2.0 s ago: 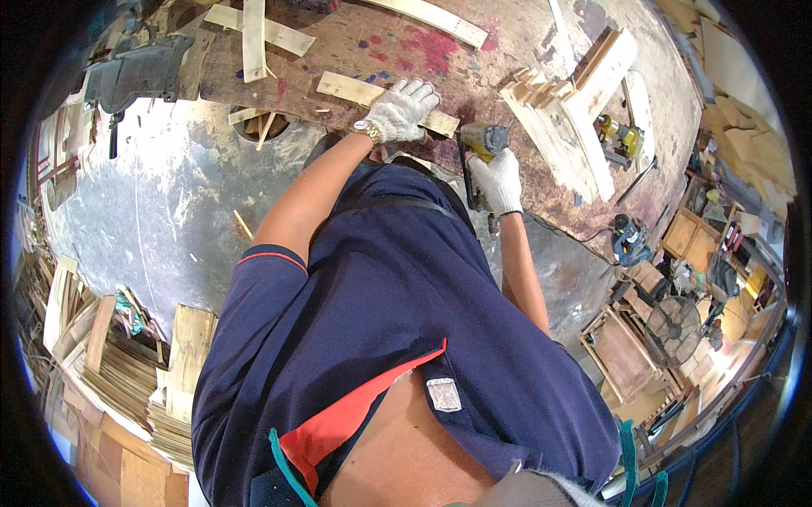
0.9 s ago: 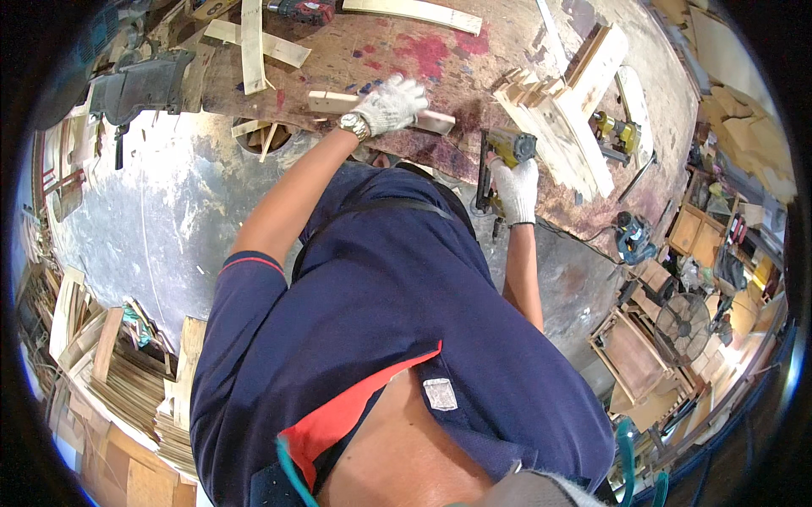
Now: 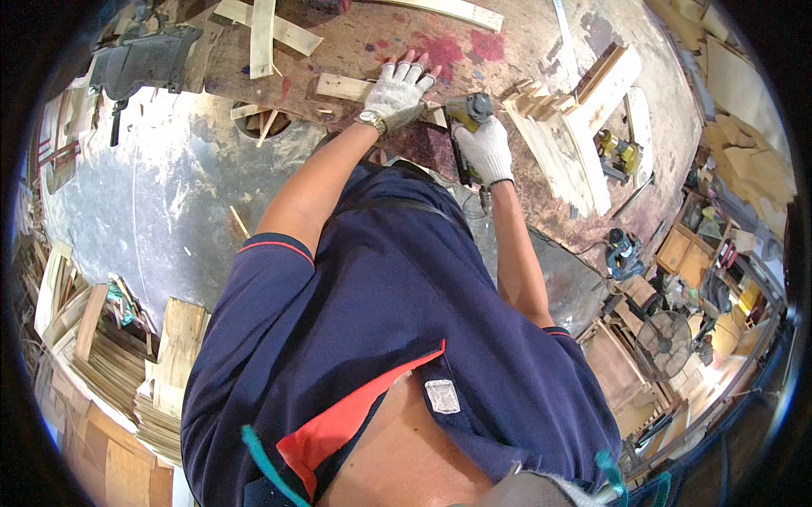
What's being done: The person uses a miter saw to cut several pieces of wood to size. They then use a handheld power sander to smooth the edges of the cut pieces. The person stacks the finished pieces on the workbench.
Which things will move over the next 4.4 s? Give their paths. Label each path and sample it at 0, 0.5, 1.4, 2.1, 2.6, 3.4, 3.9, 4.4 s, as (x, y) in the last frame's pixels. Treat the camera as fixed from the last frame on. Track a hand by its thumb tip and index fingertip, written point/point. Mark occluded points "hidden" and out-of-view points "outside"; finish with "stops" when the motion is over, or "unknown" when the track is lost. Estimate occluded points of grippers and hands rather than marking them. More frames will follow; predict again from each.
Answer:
yellow pneumatic nail gun: (467, 119) (482, 133) (487, 136) (492, 163) (493, 159) (494, 159) (466, 123) (469, 131)
curved wooden slat: (381, 98) (386, 98) (389, 98) outside outside stops
curved wooden slat: (263, 30) (263, 30) (263, 30) (263, 30) (260, 16) (375, 103) stops
left hand: (430, 95)/(438, 66) (428, 95)/(438, 66) (413, 107)/(423, 76) (477, 14)/outside (276, 19)/(252, 17) (384, 120)/(395, 92) (403, 119)/(418, 99) (410, 121)/(421, 100)
right hand: (456, 126)/(464, 117) (471, 143)/(475, 135) (473, 141)/(481, 133) (480, 162)/(488, 155) (482, 162)/(490, 158) (480, 154)/(493, 150) (455, 129)/(464, 123) (459, 142)/(464, 128)

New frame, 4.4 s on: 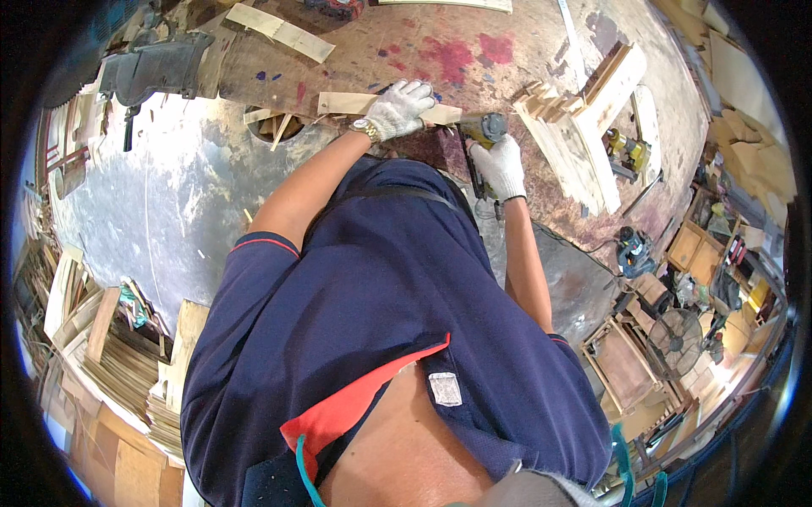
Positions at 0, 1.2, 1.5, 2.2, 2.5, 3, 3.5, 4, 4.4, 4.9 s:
yellow pneumatic nail gun: (481, 133) (490, 126) (470, 110) (474, 122) (449, 110) (494, 147) stops
curved wooden slat: (388, 108) (384, 109) (384, 108) (386, 108) (379, 108) (396, 88) outside stops
curved wooden slat: (280, 32) (280, 32) (280, 32) (280, 32) (280, 32) (280, 32) (275, 29) (287, 31) (379, 83) (388, 47)
left hand: (423, 124)/(433, 103) (425, 99)/(427, 71) (426, 99)/(428, 69) (426, 97)/(427, 66) (425, 98)/(421, 61) (394, 101)/(397, 76) (314, 26)/(272, 28) (317, 59)/(281, 37) (346, 104)/(352, 66) (377, 78)/(369, 39)
right hand: (471, 144)/(476, 130) (476, 133)/(480, 130) (465, 122)/(471, 111) (464, 136)/(470, 120) (442, 126)/(447, 109) (481, 154)/(488, 146) stops

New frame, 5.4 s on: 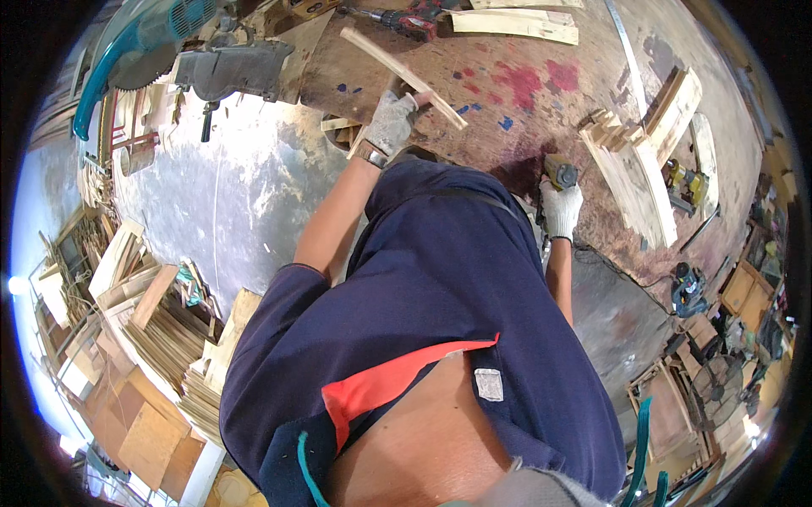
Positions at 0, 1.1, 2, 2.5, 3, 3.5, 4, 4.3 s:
yellow pneumatic nail gun: (558, 174) (556, 171) (501, 117) (498, 130) (537, 135) (441, 72) (420, 72) (440, 73)
curved wooden slat: (403, 77) (423, 104) (423, 100) (424, 98) (427, 102) (456, 118) stops
left hand: (425, 95)/(412, 70) (451, 97)/(433, 87) (458, 83)/(454, 58) (459, 84)/(453, 58) (409, 86)/(365, 75) (447, 102)/(381, 83) stops
right hand: (545, 179)/(554, 173) (540, 172)/(551, 166) (492, 132)/(501, 119) (491, 144)/(497, 129) (522, 145)/(530, 131) (440, 86)/(451, 83) (419, 86)/(431, 79) (438, 90)/(449, 81)

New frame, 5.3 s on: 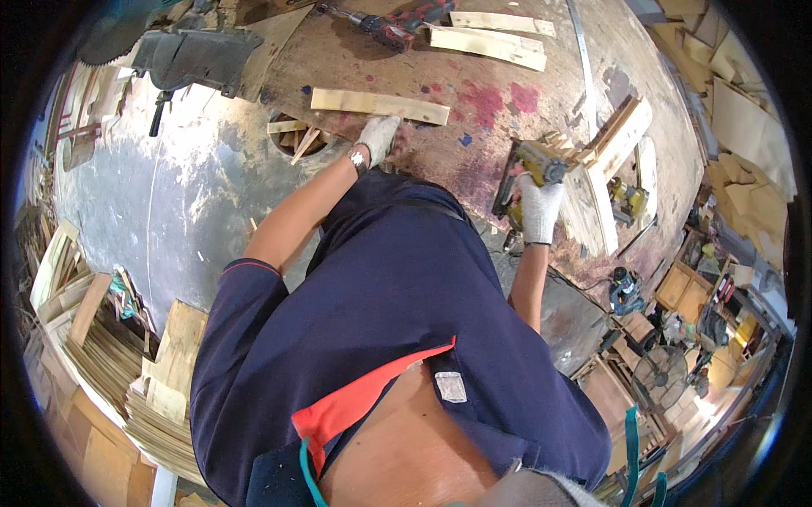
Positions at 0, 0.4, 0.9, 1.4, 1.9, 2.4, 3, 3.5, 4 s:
yellow pneumatic nail gun: (533, 167) (484, 133) (463, 109) (471, 123) (473, 123) (514, 168) (506, 127) (501, 124) (487, 108)
curved wooden slat: (379, 105) (383, 107) (382, 108) (381, 107) (383, 106) (411, 97) (419, 99) (417, 98) (413, 98)
left hand: (408, 109)/(407, 126) (415, 93)/(404, 75) (418, 90)/(409, 67) (416, 92)/(411, 66) (414, 105)/(410, 81) (407, 94)/(380, 97) (445, 128)/(456, 91) (441, 132)/(456, 91) (437, 130)/(452, 75)
right hand: (522, 170)/(526, 161) (470, 141)/(477, 135) (454, 123)/(462, 116) (462, 134)/(470, 129) (461, 133)/(467, 126) (502, 172)/(504, 174) (497, 137)/(503, 133) (493, 131)/(498, 124) (480, 118)/(485, 113)

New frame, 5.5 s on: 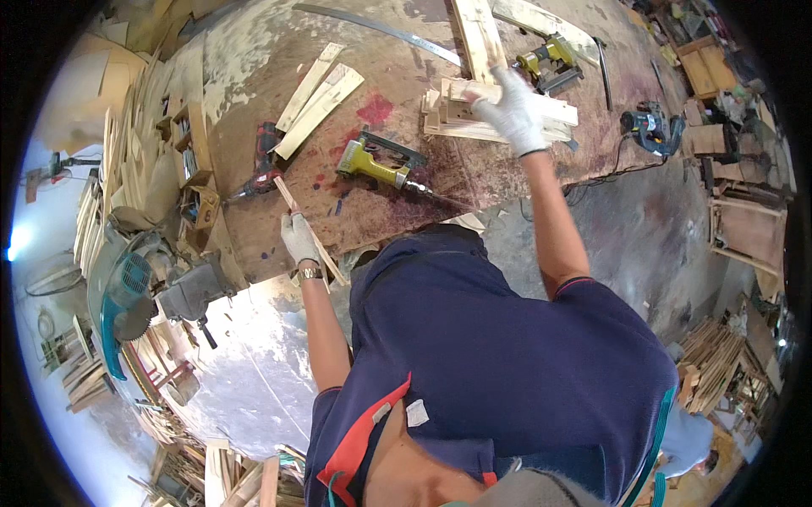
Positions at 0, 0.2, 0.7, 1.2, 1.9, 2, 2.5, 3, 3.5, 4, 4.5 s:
curved wooden slat: (308, 231) (293, 217) (320, 185) stops
stack of curved wooden slats: (497, 113) (497, 113) (491, 115) (455, 151) (463, 173) (466, 184) (465, 186) (493, 267) (590, 292) (619, 280) (601, 254)
left hand: (293, 208)/(300, 212) (275, 191)/(276, 193) (428, 145)/(443, 164) (431, 149)/(451, 156) (436, 162)/(461, 167) (440, 167)/(466, 177) (450, 167)/(472, 172) (484, 259)/(493, 263) (591, 294)/(580, 283) (623, 283)/(608, 277) (601, 251)/(589, 259)
right hand: (467, 93)/(488, 69) (539, 73)/(556, 67) (565, 105)/(548, 103) (513, 171)/(494, 178) (498, 158)/(473, 174) (497, 168)/(472, 177) (494, 179)/(471, 186) (517, 276)/(497, 262) (599, 309)/(581, 294) (628, 289)/(609, 279) (611, 258)/(596, 255)

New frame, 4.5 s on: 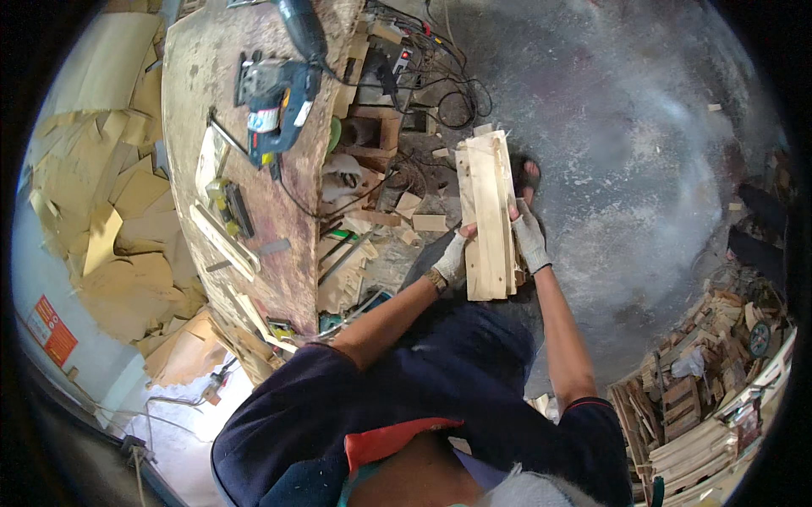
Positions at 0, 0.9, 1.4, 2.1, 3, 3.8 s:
curved wooden slat: (284, 345) (284, 345) (284, 345) (284, 345) (284, 330) (231, 297)
stack of curved wooden slats: (487, 214) (364, 139) (360, 159) hidden hidden hidden
left hand: (470, 223)/(487, 225) (351, 184)/(363, 165) (410, 179)/(416, 173) (391, 226)/(393, 215) (295, 324)/(287, 329) (248, 296)/(245, 291)
right hand: (507, 206)/(507, 199) (355, 125)/(365, 113) (411, 146)/(412, 143) (613, 205)/(614, 210) (484, 260)/(498, 260) (400, 271)/(408, 255)

